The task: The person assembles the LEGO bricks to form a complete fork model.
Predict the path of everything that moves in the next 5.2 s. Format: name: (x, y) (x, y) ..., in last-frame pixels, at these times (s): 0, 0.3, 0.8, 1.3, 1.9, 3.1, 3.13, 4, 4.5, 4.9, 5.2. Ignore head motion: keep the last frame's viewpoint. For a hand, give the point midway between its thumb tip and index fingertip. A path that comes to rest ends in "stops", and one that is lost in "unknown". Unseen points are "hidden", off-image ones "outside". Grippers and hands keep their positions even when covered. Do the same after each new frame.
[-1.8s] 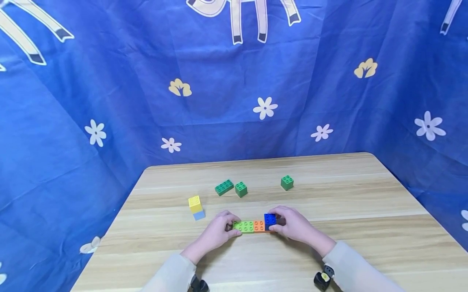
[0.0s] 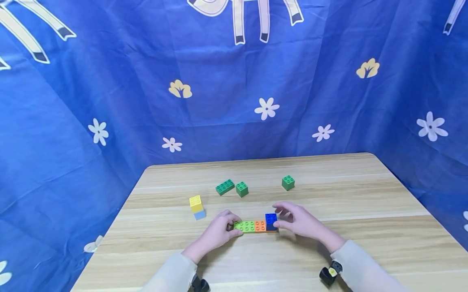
green square LEGO brick: (288, 182) (288, 182) (288, 182) (288, 182) (288, 182) (286, 185) (285, 185) (274, 193) (266, 199) (261, 204) (259, 210)
right hand: (261, 215) (271, 198) (280, 182) (280, 180) (277, 180) (274, 184) (274, 184) (263, 193) (254, 199) (250, 203) (248, 209)

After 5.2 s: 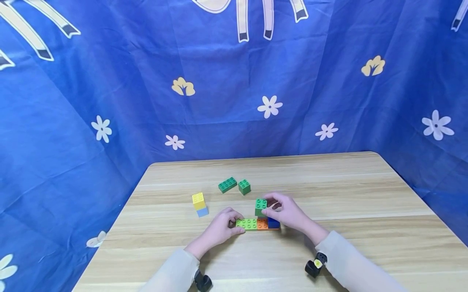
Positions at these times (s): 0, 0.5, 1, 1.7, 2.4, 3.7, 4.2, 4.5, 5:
green square LEGO brick: (261, 207) (260, 214) (264, 222) (261, 223) stops
right hand: (250, 206) (249, 212) (252, 221) (249, 223) (247, 225) (243, 223) (255, 221) (256, 223) (259, 222)

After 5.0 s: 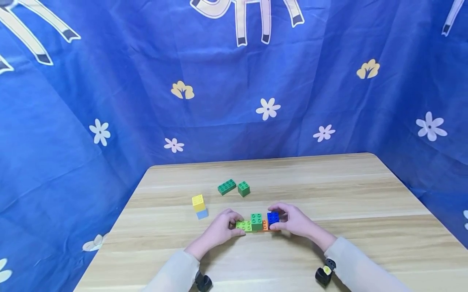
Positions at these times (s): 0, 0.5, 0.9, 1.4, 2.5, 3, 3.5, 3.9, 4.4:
green square LEGO brick: (244, 188) (244, 188) (244, 188) (244, 187) (245, 187) (244, 191) (242, 197) (240, 202) (238, 212)
left hand: (233, 228) (231, 208) (231, 196) (231, 189) (233, 185) (232, 190) (230, 195) (228, 201) (226, 211)

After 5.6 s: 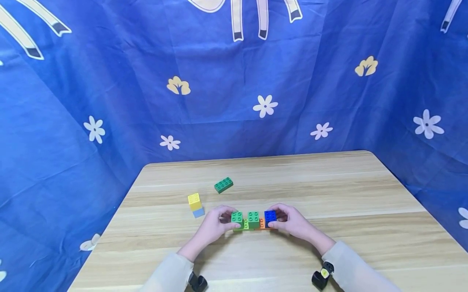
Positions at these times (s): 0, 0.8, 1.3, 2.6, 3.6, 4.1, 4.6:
left hand: (227, 220) (227, 222) (227, 222) (213, 191) (210, 187) (208, 188) (212, 192)

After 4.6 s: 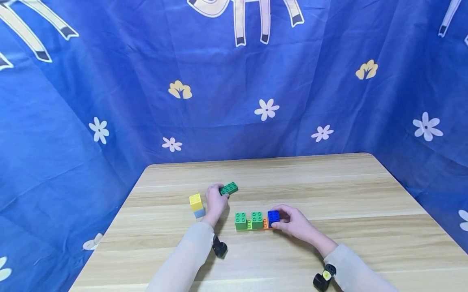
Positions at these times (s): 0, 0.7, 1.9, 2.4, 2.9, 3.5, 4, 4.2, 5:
lime, orange and blue LEGO assembly: (264, 224) (265, 224) (271, 210) (269, 209) (264, 209) (260, 211) (257, 211) stops
green square LEGO brick: (257, 220) (257, 220) (265, 204) (263, 202) (258, 203) (254, 205) (250, 206) stops
green square LEGO brick: (241, 221) (241, 221) (248, 203) (247, 202) (242, 203) (237, 206) (234, 206) stops
dark green flat rectangular LEGO brick: (229, 190) (233, 198) (243, 215) (249, 218) stops
left hand: (213, 190) (218, 199) (229, 215) (233, 219) (230, 216) (223, 211) (221, 211) (222, 212) (224, 214)
right hand: (258, 220) (259, 219) (267, 205) (266, 204) (261, 204) (256, 204) (253, 205) stops

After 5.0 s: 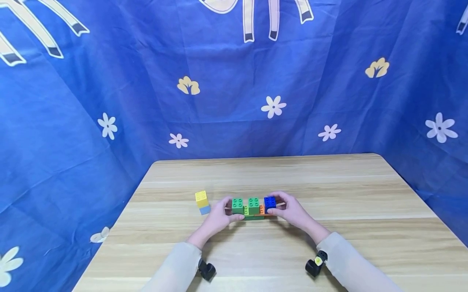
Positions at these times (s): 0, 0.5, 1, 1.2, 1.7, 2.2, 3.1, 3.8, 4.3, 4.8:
right hand: (256, 204) (253, 206) (250, 207) (250, 206) (248, 208) (248, 209) (248, 205) (248, 210) stops

